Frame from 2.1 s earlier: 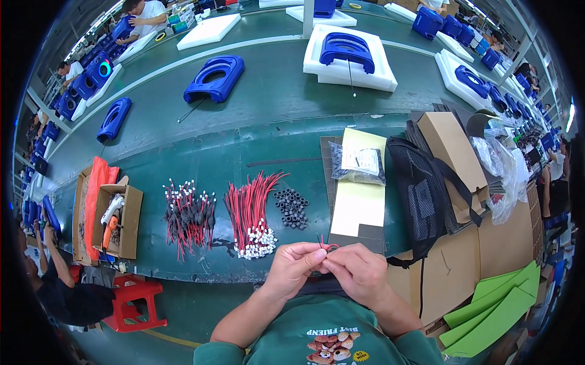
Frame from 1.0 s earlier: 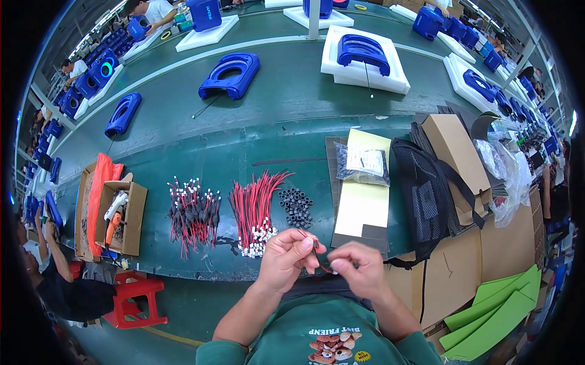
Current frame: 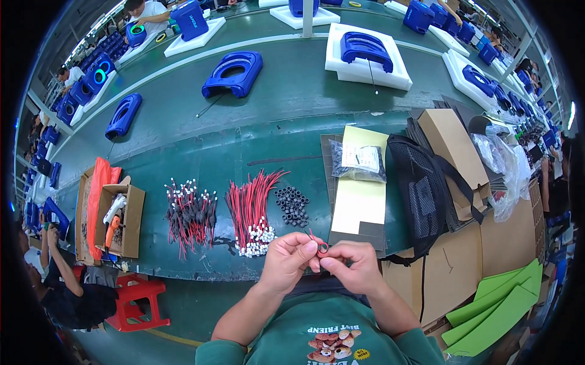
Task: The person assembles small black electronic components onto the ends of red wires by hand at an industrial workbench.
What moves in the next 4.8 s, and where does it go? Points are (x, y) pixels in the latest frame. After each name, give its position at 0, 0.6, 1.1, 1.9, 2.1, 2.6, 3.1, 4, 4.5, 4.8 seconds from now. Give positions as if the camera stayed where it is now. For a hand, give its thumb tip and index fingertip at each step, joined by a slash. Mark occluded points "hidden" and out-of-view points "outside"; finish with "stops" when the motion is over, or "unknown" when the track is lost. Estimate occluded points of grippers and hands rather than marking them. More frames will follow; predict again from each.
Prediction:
red and black wire with white connector: (321, 245) (336, 252) (337, 262) (331, 239) (325, 238) (340, 239) (338, 220) (345, 226) (357, 244) (358, 244)
small black ferrite ring: (323, 248) (334, 260) (335, 255) (338, 246) (329, 238) (341, 241) (337, 222) (343, 226) (358, 244) (357, 245)
dark gray adhesive foam strip: (372, 229) (372, 229) (372, 229) (372, 229) (372, 229) (372, 229) (381, 224) (396, 214) (369, 255) (365, 255)
left hand: (311, 242)/(318, 242) (329, 258)/(335, 257) (332, 259)/(341, 261) (337, 245)/(344, 234) (330, 241)/(338, 230) (335, 242)/(344, 245) (339, 227)/(342, 228) (347, 231)/(348, 232) (355, 247)/(361, 239) (355, 253)/(361, 243)
right hand: (327, 257)/(325, 254) (340, 229)/(341, 233) (344, 229)/(344, 237) (348, 259)/(355, 255) (338, 260)/(346, 257) (332, 263)/(337, 262) (363, 224)/(365, 220) (409, 211)/(420, 204) (369, 251)/(368, 227) (365, 248)/(363, 226)

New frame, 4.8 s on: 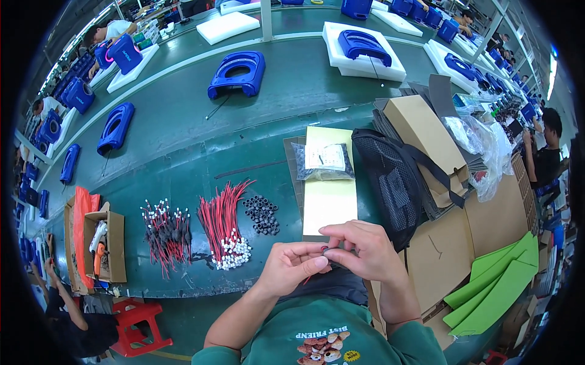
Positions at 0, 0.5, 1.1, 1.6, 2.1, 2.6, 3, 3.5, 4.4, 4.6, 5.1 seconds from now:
red and black wire with white connector: (324, 249) (324, 244) (322, 244) (321, 246) (316, 249) (314, 247) (310, 245) (310, 246) (310, 263) (305, 265) (294, 272)
dark gray adhesive foam strip: (335, 258) (325, 256) (327, 251) (323, 251) (320, 251) (316, 250) (310, 250) (308, 249) (316, 260) (313, 261) (302, 271)
left hand: (323, 258)/(330, 246) (307, 249)/(317, 247) (317, 249)/(322, 244) (310, 249)/(312, 244) (309, 247)/(312, 242) (306, 247)/(306, 243) (305, 249)/(308, 250) (304, 247)/(307, 249) (306, 258)/(307, 266) (301, 251)/(302, 258) (291, 263)/(286, 263)
right hand: (332, 252)/(325, 231) (335, 247)/(339, 224) (329, 251)/(328, 243) (325, 250)/(325, 242) (323, 250)/(324, 241) (320, 252)/(323, 243) (313, 253)/(315, 244) (312, 255)/(313, 244) (317, 265)/(313, 255) (315, 264)/(312, 254) (305, 274)/(301, 265)

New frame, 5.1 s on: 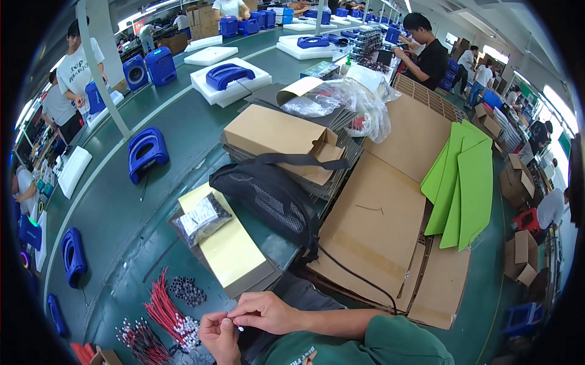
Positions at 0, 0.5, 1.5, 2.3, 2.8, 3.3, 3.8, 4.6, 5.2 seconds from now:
red and black wire with white connector: (232, 322) (213, 317) (230, 303) (142, 357) hidden hidden hidden hidden hidden
dark gray adhesive foam strip: (229, 319) (230, 315) (230, 307) (144, 359) hidden hidden hidden hidden hidden
red and black wire with white connector: hidden hidden hidden hidden hidden hidden hidden (227, 322) (205, 312)
left hand: (225, 317)/(225, 318) (216, 317)/(224, 315) (228, 308)/(237, 309) outside (141, 351)/(143, 353) (170, 334)/(168, 334) (180, 323)/(175, 323) (199, 300)/(192, 294) (193, 278)/(190, 275)
right hand: (238, 320)/(231, 314) (225, 317)/(217, 313) (229, 304)/(225, 303) (220, 327)/(215, 323) (220, 326)/(216, 321) (222, 327)/(217, 323) (219, 327)/(216, 323) (216, 306)/(208, 303) (211, 313)/(201, 307)

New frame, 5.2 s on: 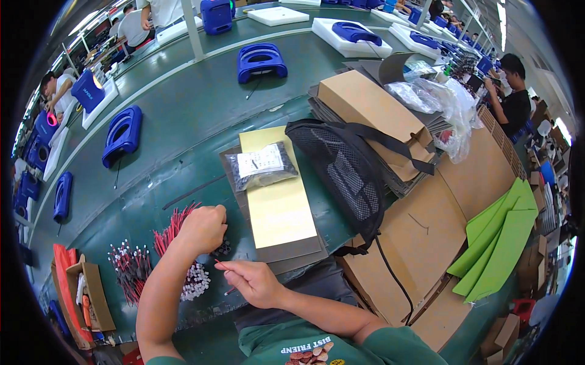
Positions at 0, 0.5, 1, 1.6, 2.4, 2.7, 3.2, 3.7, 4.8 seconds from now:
red and black wire with white connector: (222, 269) (222, 270) (232, 278) (244, 281) (259, 285) (259, 287) (252, 285) (261, 299) (260, 284)
small black ferrite ring: hidden hidden hidden hidden (242, 273) (242, 277) (237, 275) hidden (259, 283)
left hand: (222, 226)/(220, 221) (219, 227)/(218, 224) (209, 277)/(204, 269) (248, 284)/(246, 275) (233, 276)/(237, 262) (238, 280)/(236, 255) (237, 277)/(241, 269) (269, 287)/(273, 285) (251, 278)/(259, 276)
right hand: (228, 272)/(220, 262) (226, 275)/(220, 265) (241, 282)/(233, 275) (248, 289)/(244, 285) (263, 288)/(263, 294) (263, 288)/(264, 295) (259, 295)/(254, 295) (267, 285)/(264, 281) (277, 276)/(271, 274)

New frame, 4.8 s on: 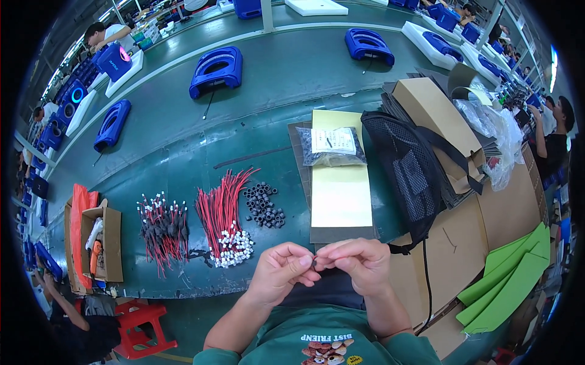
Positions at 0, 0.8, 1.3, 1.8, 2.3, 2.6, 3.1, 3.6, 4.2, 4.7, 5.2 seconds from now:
red and black wire with white connector: (314, 263) (318, 255) (317, 251) (318, 251) (315, 254) (314, 266) (321, 279) (322, 263) (322, 243) (329, 238) (306, 250)
small black ferrite ring: (314, 262) (312, 256) (312, 254) (315, 254) (314, 257) (315, 267) (318, 283) (322, 266) (327, 243) (323, 243) (307, 251)
left hand: (304, 256)/(311, 254) (303, 249)/(309, 249) (304, 249)/(308, 248) (306, 250)/(311, 248) (305, 256)/(312, 250) (308, 261)/(316, 259) (316, 275)/(326, 279) (328, 302)/(319, 302) (321, 251)/(332, 251) (316, 238)/(321, 251) (306, 251)/(308, 255)
right hand: (336, 257)/(331, 254) (320, 269)/(326, 265) (316, 263)/(321, 262) (318, 261)/(322, 260) (319, 265)/(322, 256) (317, 262)/(317, 252) (335, 243)/(335, 253) (340, 275)/(343, 280) (331, 278)/(336, 273) (316, 270)/(321, 269) (325, 233)/(324, 223)

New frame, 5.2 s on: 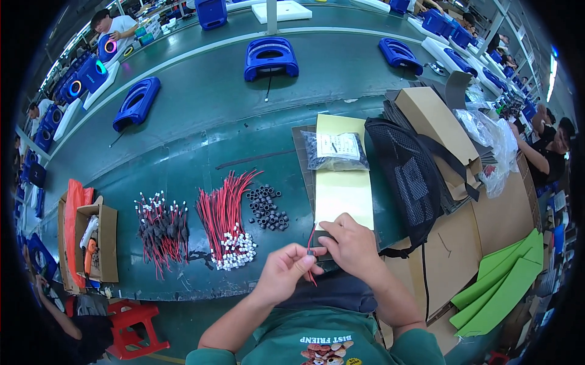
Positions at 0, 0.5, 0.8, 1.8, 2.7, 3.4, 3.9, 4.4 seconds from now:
red and black wire with white connector: (309, 253) (317, 195) (318, 198) (328, 224) (339, 246) (340, 250) (334, 256) (337, 248)
small black ferrite ring: (310, 254) (316, 199) (318, 202) hidden hidden hidden hidden hidden
dark gray adhesive foam strip: (319, 237) (316, 243) (313, 247) (347, 233) (351, 264) (351, 268) (341, 263) (344, 260)
left hand: (309, 253)/(311, 257) (314, 203)/(314, 207) (315, 207)/(315, 211) (335, 237)/(340, 232) (331, 256)/(339, 258) (336, 265)/(333, 249) (335, 263)/(331, 255) (335, 259)/(335, 250)
right hand: (327, 236)/(326, 226) (325, 241)/(325, 238) (325, 250)/(327, 246) (390, 255)/(378, 224) (346, 264)/(349, 239) (346, 258)/(353, 242) stops

